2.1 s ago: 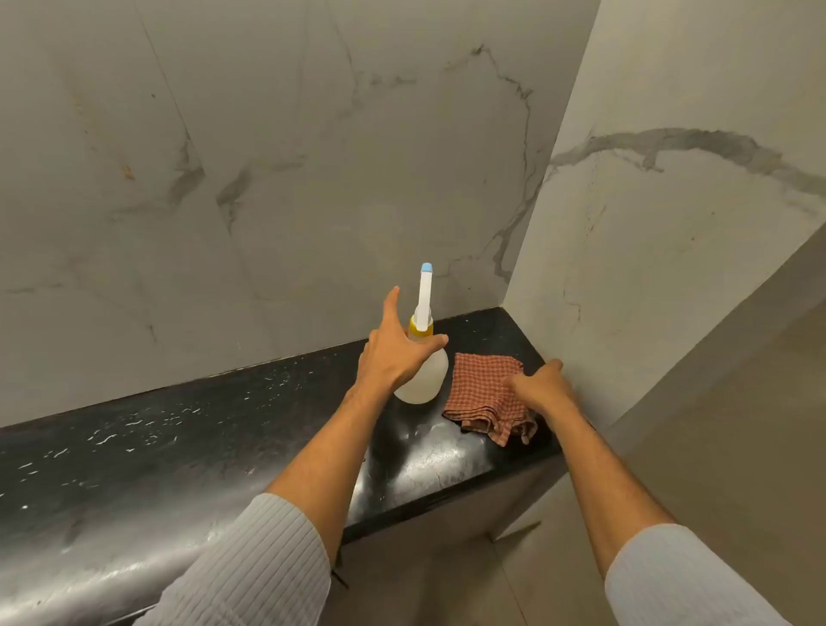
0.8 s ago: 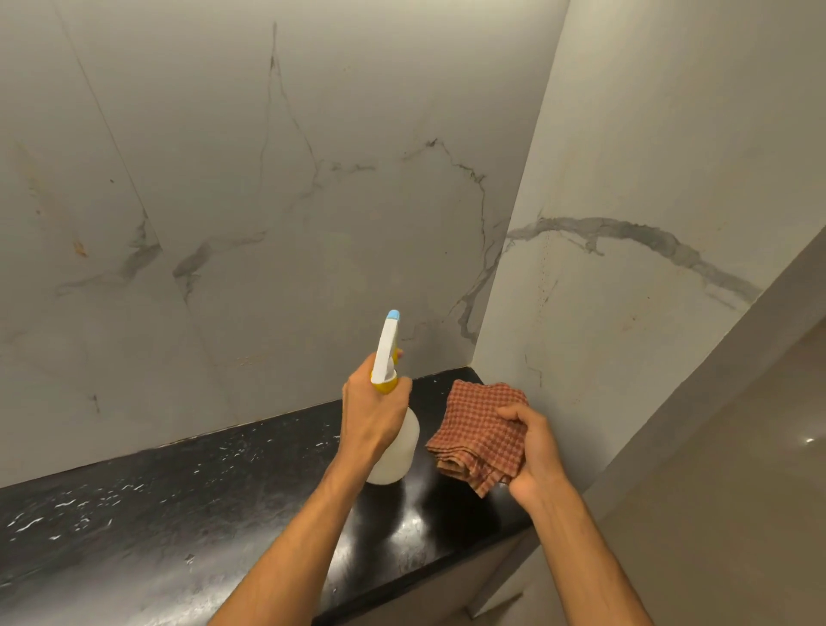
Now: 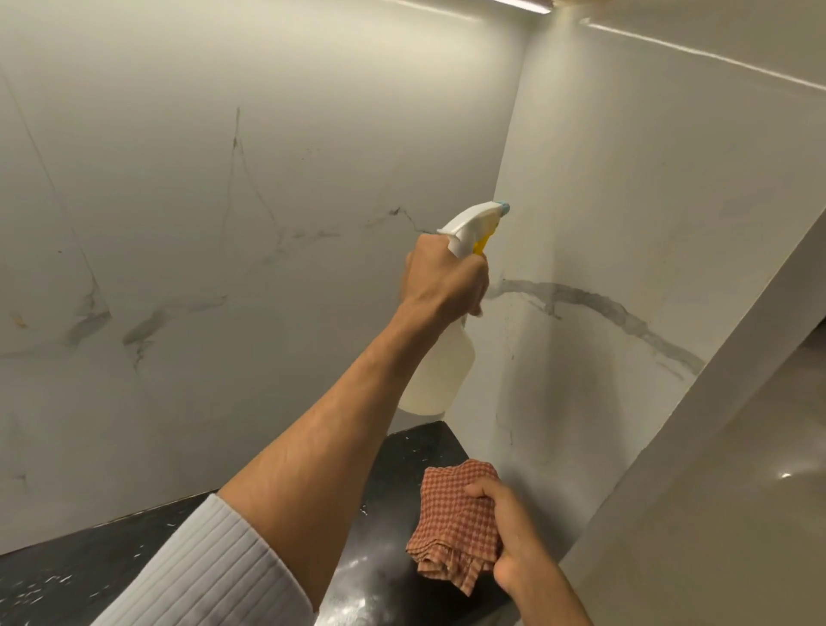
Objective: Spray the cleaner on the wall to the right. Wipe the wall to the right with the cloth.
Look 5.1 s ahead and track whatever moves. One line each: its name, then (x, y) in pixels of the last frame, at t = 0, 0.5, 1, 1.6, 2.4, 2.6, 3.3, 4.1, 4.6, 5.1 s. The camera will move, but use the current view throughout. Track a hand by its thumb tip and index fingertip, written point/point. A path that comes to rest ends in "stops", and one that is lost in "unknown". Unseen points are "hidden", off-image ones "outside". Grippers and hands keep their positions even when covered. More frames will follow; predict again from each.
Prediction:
white spray bottle: (448, 316) (442, 377) (446, 410) (406, 454) (403, 389) (416, 368) (413, 347) (406, 352) (434, 341) (419, 399)
red checkered cloth: (454, 523) (448, 526) (435, 556) (449, 573) (553, 279) (554, 216) (519, 271) (586, 61) (623, 168) (552, 299)
left hand: (463, 291)/(478, 279) (476, 363)/(488, 350) (473, 398)/(484, 392) (434, 442)/(442, 417) (426, 377)/(436, 358) (439, 352)/(443, 335) (427, 332)/(437, 316) (421, 335)/(432, 318) (450, 323)/(460, 308) (440, 375)/(448, 369)
right hand: (457, 490)/(460, 490) (454, 492)/(451, 491) (439, 521)/(439, 516) (451, 538)/(454, 530) (509, 334)/(516, 270) (525, 262)/(517, 198) (505, 292)/(489, 248) (545, 83)/(555, 42) (573, 205)/(558, 145) (531, 329)/(516, 276)

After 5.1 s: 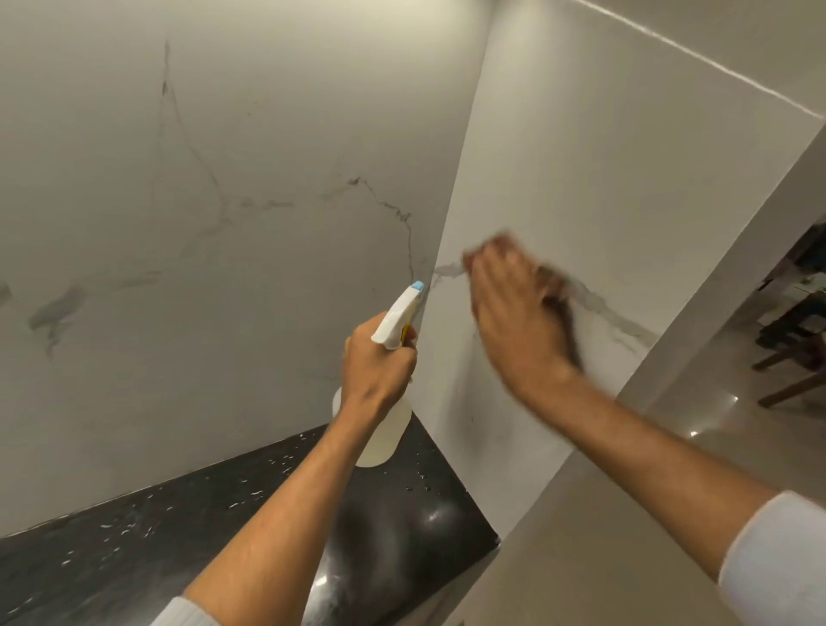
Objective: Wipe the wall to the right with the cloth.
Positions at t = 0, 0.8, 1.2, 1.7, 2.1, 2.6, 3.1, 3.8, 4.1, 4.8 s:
white spray bottle: (379, 379) (348, 441) (358, 447) (325, 436) (349, 428) (380, 382) (378, 368) (376, 365) (362, 371) (351, 397)
red checkered cloth: (514, 278) (485, 365) (466, 432) (482, 392) (503, 360) (562, 326) (620, 138) (540, 66) (499, 153) (465, 305)
left hand: (402, 355)/(410, 348) (374, 407)/(382, 401) (381, 414)/(386, 410) (347, 410)/(357, 400) (373, 397)/(382, 387) (406, 359)/(420, 348) (404, 349)/(416, 338) (401, 340)/(411, 331) (383, 352)/(396, 341) (373, 376)/(386, 362)
right hand: (492, 308)/(479, 253) (475, 387)/(460, 340) (459, 460)/(430, 420) (475, 429)/(444, 388) (487, 383)/(455, 347) (549, 329)/(504, 300) (578, 192)/(559, 130) (505, 72)/(500, 25) (465, 165)/(458, 132) (463, 323)/(441, 280)

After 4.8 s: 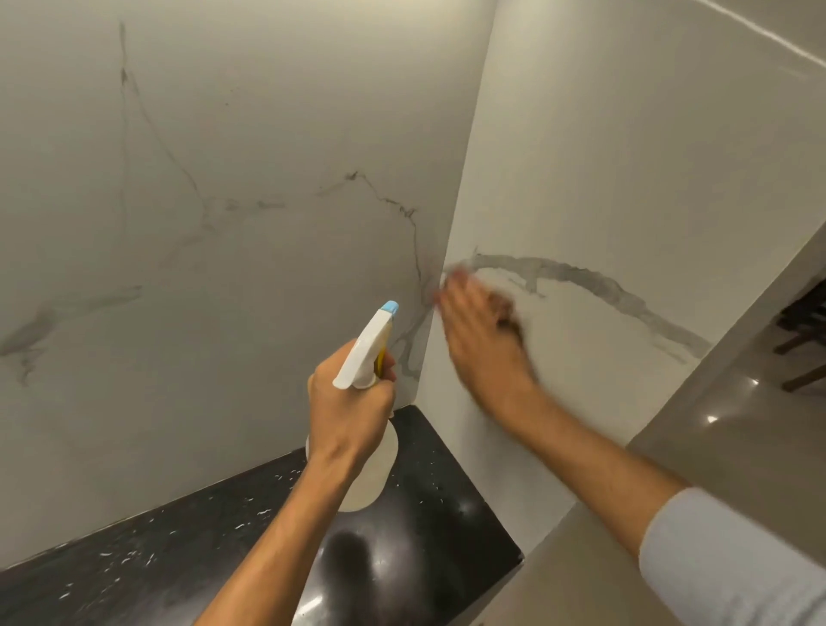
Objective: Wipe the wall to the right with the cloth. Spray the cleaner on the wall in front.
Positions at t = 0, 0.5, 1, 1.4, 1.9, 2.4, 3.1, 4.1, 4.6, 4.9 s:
white spray bottle: (356, 413) (370, 411) (378, 421) (362, 412) (350, 429) (360, 444) (292, 459) (274, 296) (150, 327) (176, 349)
red checkered cloth: (475, 305) (499, 252) (530, 183) (562, 110) (459, 427) (458, 315) (537, 541) (415, 453) (400, 470) (404, 461)
left hand: (380, 388)/(393, 373) (392, 392)/(405, 378) (401, 404)/(415, 387) (383, 395)/(395, 378) (373, 410)/(386, 392) (385, 415)/(393, 405) (316, 430)/(330, 416) (296, 262)/(309, 253) (173, 300)/(189, 267) unknown

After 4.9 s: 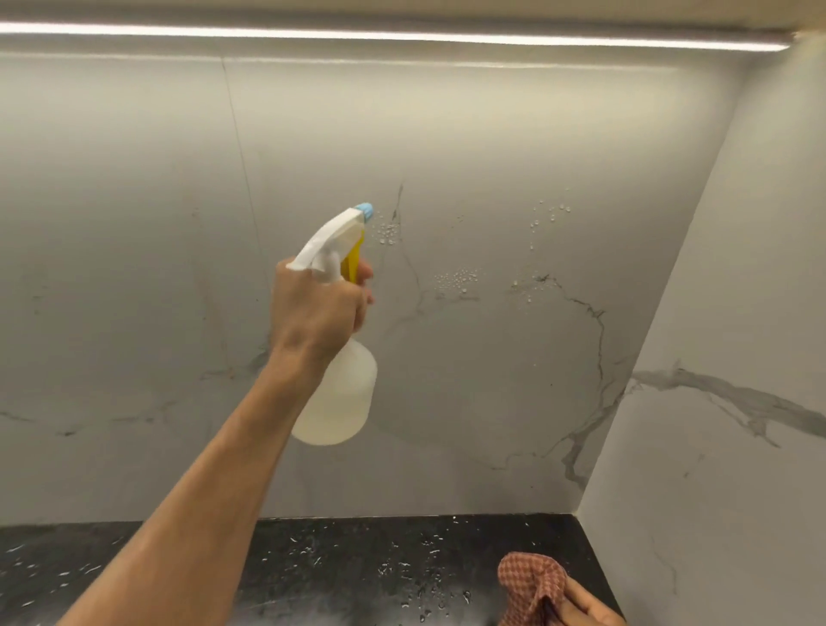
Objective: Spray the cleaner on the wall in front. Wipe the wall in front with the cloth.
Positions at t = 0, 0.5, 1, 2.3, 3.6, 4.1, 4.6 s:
white spray bottle: (378, 401) (395, 431) (411, 458) (399, 466) (343, 418) (309, 424) (342, 432)
red checkered cloth: (552, 580) (562, 566) (574, 552) (607, 478) (488, 158) (503, 163) (559, 237)

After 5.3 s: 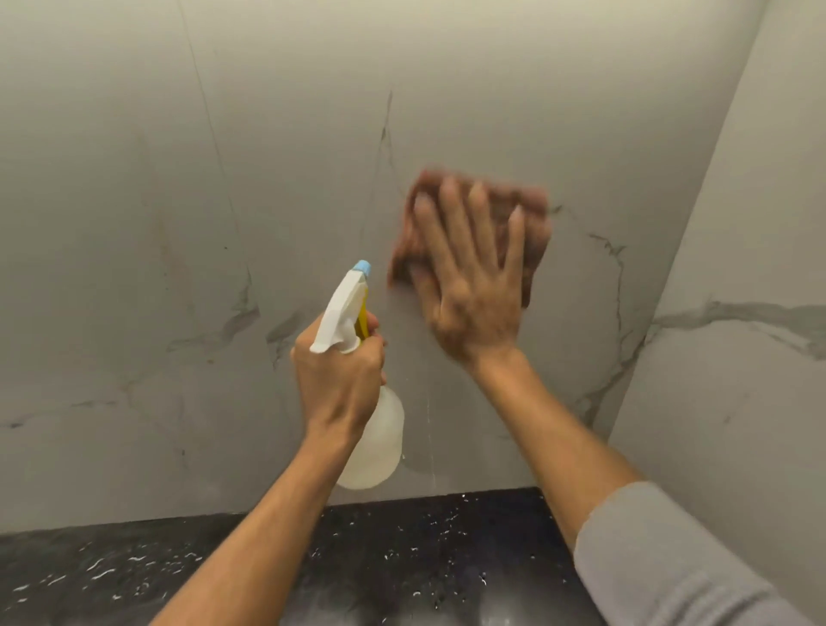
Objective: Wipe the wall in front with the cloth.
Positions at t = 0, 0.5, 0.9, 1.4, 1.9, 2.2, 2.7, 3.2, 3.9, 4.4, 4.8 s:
white spray bottle: (356, 382) (321, 406) (312, 404) (353, 400) (376, 377) (362, 367) (356, 370) (371, 404) (350, 425) (342, 437) (313, 436)
red checkered cloth: (470, 235) (434, 203) (458, 15) (633, 129) (632, 130) (599, 20) (503, 166) (484, 345) (546, 376) (507, 358) (475, 343)
left hand: (367, 347)/(379, 332) (333, 353)/(340, 349) (328, 355)/(339, 344) (369, 363)/(382, 350) (391, 342)/(405, 329) (374, 330)/(388, 314) (369, 320)/(378, 313) (386, 359)/(391, 354) (365, 388)/(374, 375) (360, 406)/(370, 389) (335, 409)/(343, 390)
right hand: (419, 252)/(432, 198) (394, 222)/(384, 167) (394, 39)/outside (598, 119)/(647, 72) (585, 114)/(642, 74) (544, 20)/outside (449, 183)/(466, 121) (467, 361)/(433, 336) (521, 368)/(564, 343) unknown

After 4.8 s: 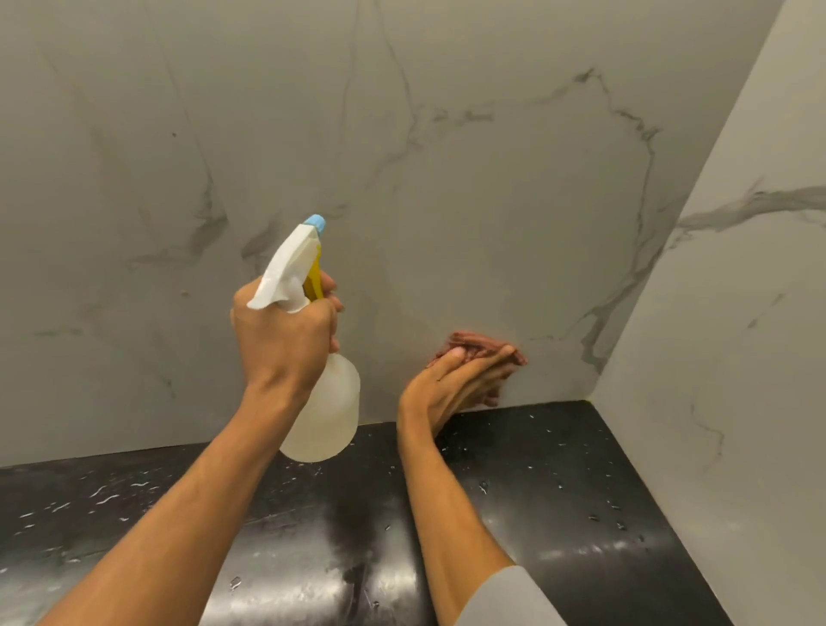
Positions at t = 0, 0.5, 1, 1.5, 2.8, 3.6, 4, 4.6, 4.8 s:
white spray bottle: (306, 346) (250, 313) (267, 295) (211, 337) (3, 268) outside outside (43, 457) (64, 482)
red checkered cloth: (480, 246) (433, 223) (396, 213) (392, 230) outside outside outside outside outside
left hand: (328, 317)/(336, 296) (271, 280)/(278, 258) (282, 242)/(292, 221) (231, 282)/(243, 257) (37, 218)/(52, 192) outside outside (89, 387)/(99, 398) (117, 415)/(125, 425)

